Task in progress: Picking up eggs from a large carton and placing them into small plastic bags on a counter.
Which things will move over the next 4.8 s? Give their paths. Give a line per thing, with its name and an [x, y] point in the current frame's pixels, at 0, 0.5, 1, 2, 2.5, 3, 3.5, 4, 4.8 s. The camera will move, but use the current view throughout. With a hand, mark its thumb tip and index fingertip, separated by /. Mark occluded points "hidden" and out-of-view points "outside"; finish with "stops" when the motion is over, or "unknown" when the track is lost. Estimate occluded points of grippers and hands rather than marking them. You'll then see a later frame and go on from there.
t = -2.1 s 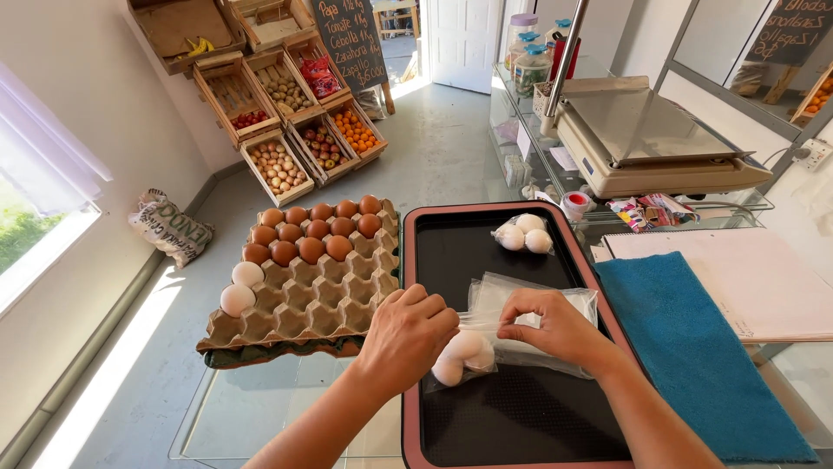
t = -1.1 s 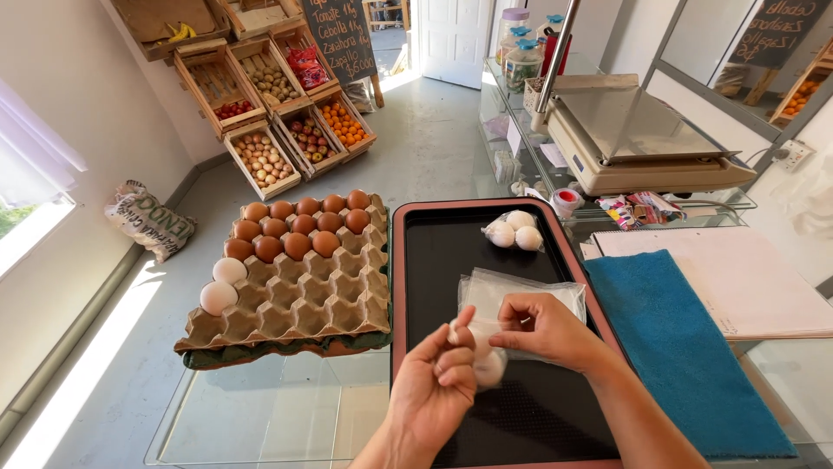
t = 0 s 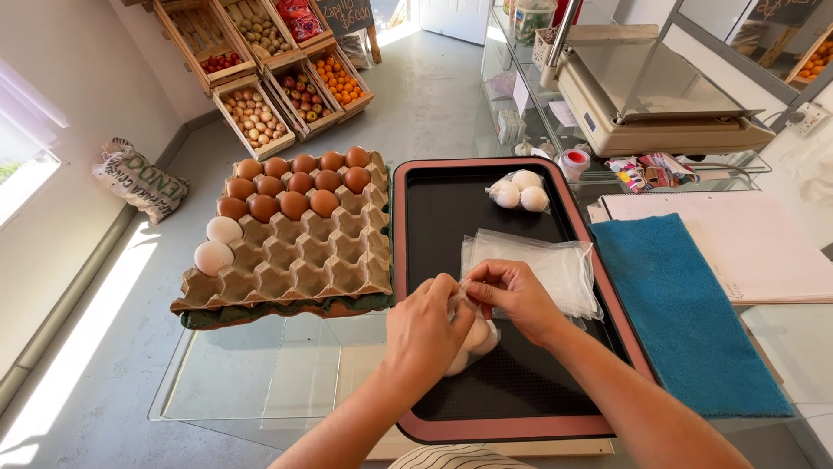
bag of three white eggs: [471, 339] [475, 339] [458, 337] [457, 335] [463, 349] [452, 357] [453, 358] [447, 352] [441, 348]
left hand: [460, 304]/[453, 302] [466, 296]/[457, 302] [462, 304]/[459, 309] [436, 322]/[437, 319] [462, 300]/[456, 295] [463, 322]/[453, 317] [434, 303]/[440, 313] [448, 306]/[444, 314] [449, 348]/[443, 310]
right hand: [464, 283]/[462, 287] [465, 298]/[467, 305] [458, 309]/[464, 308] [470, 295]/[480, 302] [466, 306]/[473, 312] [455, 302]/[462, 312] [451, 322]/[455, 291] [445, 329]/[456, 313] [442, 317]/[451, 321]

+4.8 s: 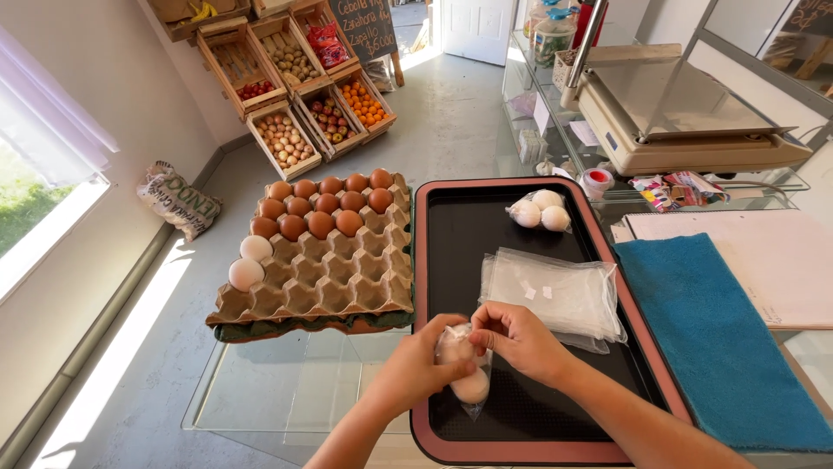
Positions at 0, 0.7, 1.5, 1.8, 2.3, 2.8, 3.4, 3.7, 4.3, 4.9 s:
bag of three white eggs: [465, 366] [547, 233] [555, 255] stops
stack of clear plastic bags: [553, 296] [528, 339] [535, 345] [572, 359] [496, 367] stops
small clear plastic bag: hidden hidden hidden [558, 336] [483, 309] [498, 363] [507, 397] [485, 391] [465, 354] [449, 375]
left hand: [473, 367]/[467, 328] [543, 233]/[525, 217] [543, 261]/[532, 236] [567, 325]/[569, 301] [479, 279]/[474, 264] [466, 312]/[480, 345] [460, 379]/[469, 428] [475, 456]/[437, 406] [476, 394]/[442, 303] [455, 399]/[432, 309]
right hand: [466, 335]/[475, 340] [504, 366]/[516, 301] [545, 333]/[532, 305] [565, 306]/[562, 296] [559, 246]/[511, 213] [520, 257]/[525, 285] [516, 332]/[535, 370] [522, 440]/[531, 426] [515, 372]/[506, 385] [255, 277]/[223, 279]

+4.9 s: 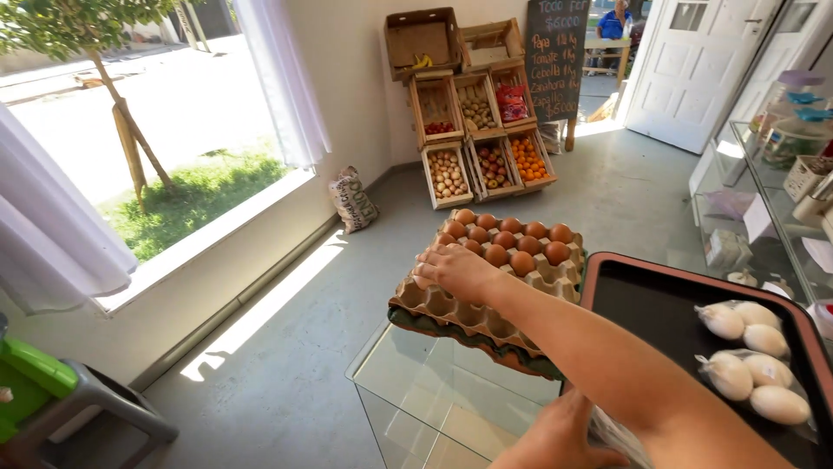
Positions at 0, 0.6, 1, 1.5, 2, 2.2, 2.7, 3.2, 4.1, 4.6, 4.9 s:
small clear plastic bag: [614, 436] [627, 416] [629, 445] [633, 444] [628, 438] [626, 435] [620, 430] [633, 445] [664, 429] [638, 441] [654, 434]
white egg: [424, 275] [482, 284] [624, 425] [615, 432] hidden hidden hidden [606, 433] [639, 450] [621, 449] [630, 442]
white egg: [437, 257] [437, 257] [437, 257] [437, 257] [431, 254] [431, 255] [650, 408] [645, 447] [678, 436] [662, 447] [676, 443]
left hand: [620, 461]/[606, 366] [616, 446]/[607, 376] [633, 450]/[613, 377] [620, 460]/[611, 371] [621, 440]/[628, 419] [625, 441]/[629, 398] [627, 463]/[601, 365] outside/[629, 389] [655, 446]/[624, 431] [629, 461]/[596, 415] [628, 393]/[643, 416]
right hand: [438, 278]/[414, 271] [496, 289]/[475, 271] [635, 445]/[623, 413] [613, 397]/[624, 375] [436, 260]/[438, 235] [433, 260]/[436, 245] [649, 427]/[645, 388] [674, 468]/[652, 426] [693, 422]/[676, 408] [644, 438]/[662, 436] [656, 421]/[685, 420]

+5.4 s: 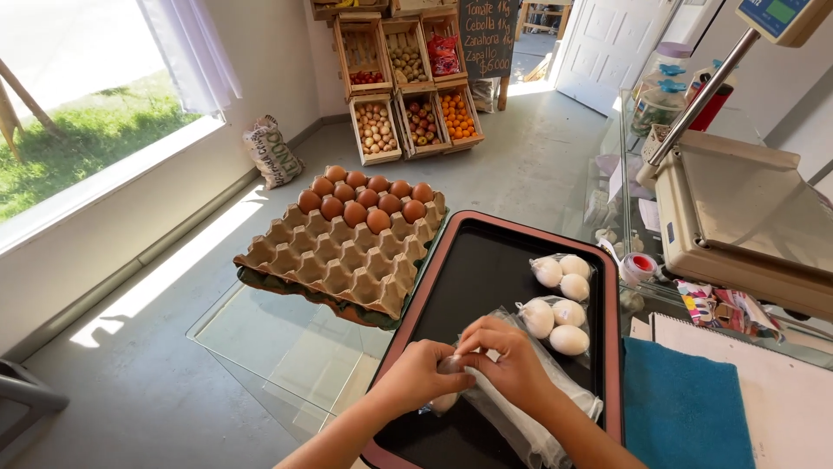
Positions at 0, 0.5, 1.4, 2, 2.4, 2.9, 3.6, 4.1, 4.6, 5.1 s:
stack of clear plastic bags: [540, 397] [540, 397] [540, 397] [540, 397] [540, 397] [540, 397] [540, 397] [509, 354] [470, 397] [489, 413]
small clear plastic bag: [448, 384] [456, 371] [450, 393] [446, 388] [446, 380] [491, 238] [495, 248] [509, 243] stops
white egg: [442, 400] [444, 401] [446, 404] [442, 401] [436, 394] [476, 244] [484, 246] [499, 240] stops
white egg: hidden hidden hidden [461, 376] [459, 376] [502, 243] [505, 257] [515, 252] stops
left hand: [474, 381]/[438, 379] [449, 363]/[453, 348] [450, 360]/[445, 373] [435, 359]/[431, 358] [444, 363]/[437, 365] [476, 221]/[479, 222] [499, 225]/[501, 227] [511, 220]/[496, 211] [423, 373]/[427, 331] [435, 360]/[434, 348]
right hand: [457, 356]/[457, 359] [455, 346]/[461, 353] [452, 362]/[462, 343] [458, 368]/[474, 371] [457, 366]/[468, 370] [690, 292]/[699, 279] [553, 328]/[578, 288] [560, 364]/[534, 322] [481, 453]/[462, 397] [499, 327]/[481, 300]

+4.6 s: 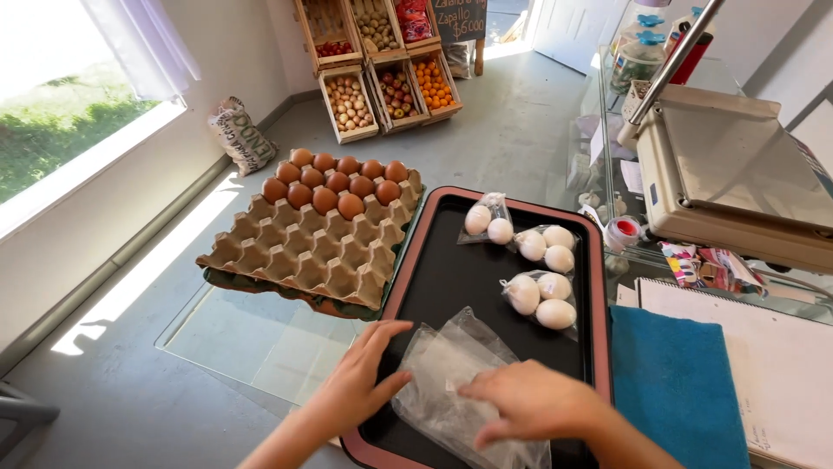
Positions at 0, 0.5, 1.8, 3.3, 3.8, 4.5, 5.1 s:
stack of clear plastic bags: [462, 388] [413, 385] stops
small clear plastic bag: hidden [450, 323] [455, 423] [432, 327] [413, 333] [432, 327] [424, 334]
brown egg: [349, 205] [349, 205] [349, 205] [349, 205] [351, 202] [434, 327] [425, 333]
left hand: [409, 372]/[411, 327] [419, 363]/[417, 351] [427, 368]/[436, 399] [432, 354]/[423, 284] [425, 350]/[422, 292] [435, 354]/[423, 286] [425, 358]/[421, 302]
right hand: [475, 449]/[453, 390] [486, 319]/[466, 289] [496, 364]/[506, 388] [436, 365]/[443, 334] [354, 209]/[348, 201] [431, 340]/[434, 321] [331, 214]/[330, 189]

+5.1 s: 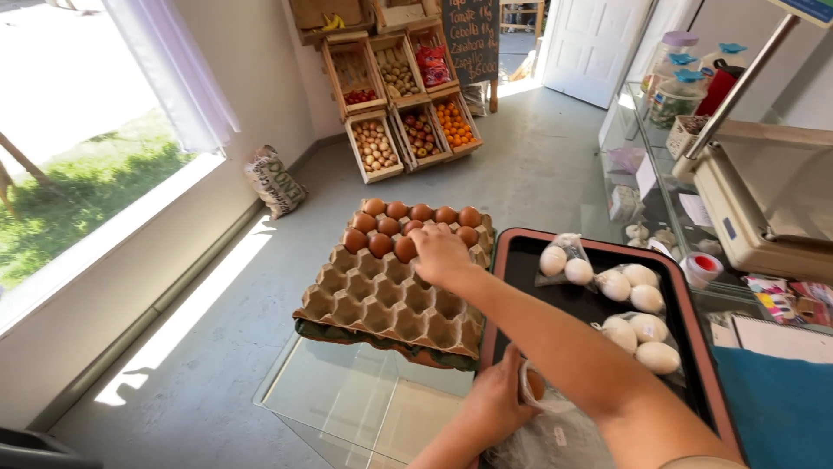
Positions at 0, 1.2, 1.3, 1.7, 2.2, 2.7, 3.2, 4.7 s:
small clear plastic bag: [534, 386] [556, 386] [555, 386] [557, 364] [547, 373] [550, 374] [556, 367] [607, 387]
brown egg: [406, 248] [565, 385] [563, 389] [556, 376] [539, 379] hidden hidden hidden
brown egg: [466, 236] [466, 236] [466, 236] [466, 236] [461, 236] [559, 345] [558, 367] [618, 403]
left hand: [537, 411]/[527, 352] [545, 411]/[538, 343] [545, 410]/[538, 343] [546, 407]/[528, 331] [543, 403]/[529, 330] [545, 400]/[532, 334] [552, 387]/[539, 343] [576, 359]/[594, 359]
right hand: [416, 262]/[413, 238] [567, 408]/[564, 374] [570, 410]/[565, 380] [521, 282]/[528, 277] [465, 239]/[463, 227] [561, 365]/[551, 335] [565, 384]/[559, 363] [596, 369]/[634, 371]

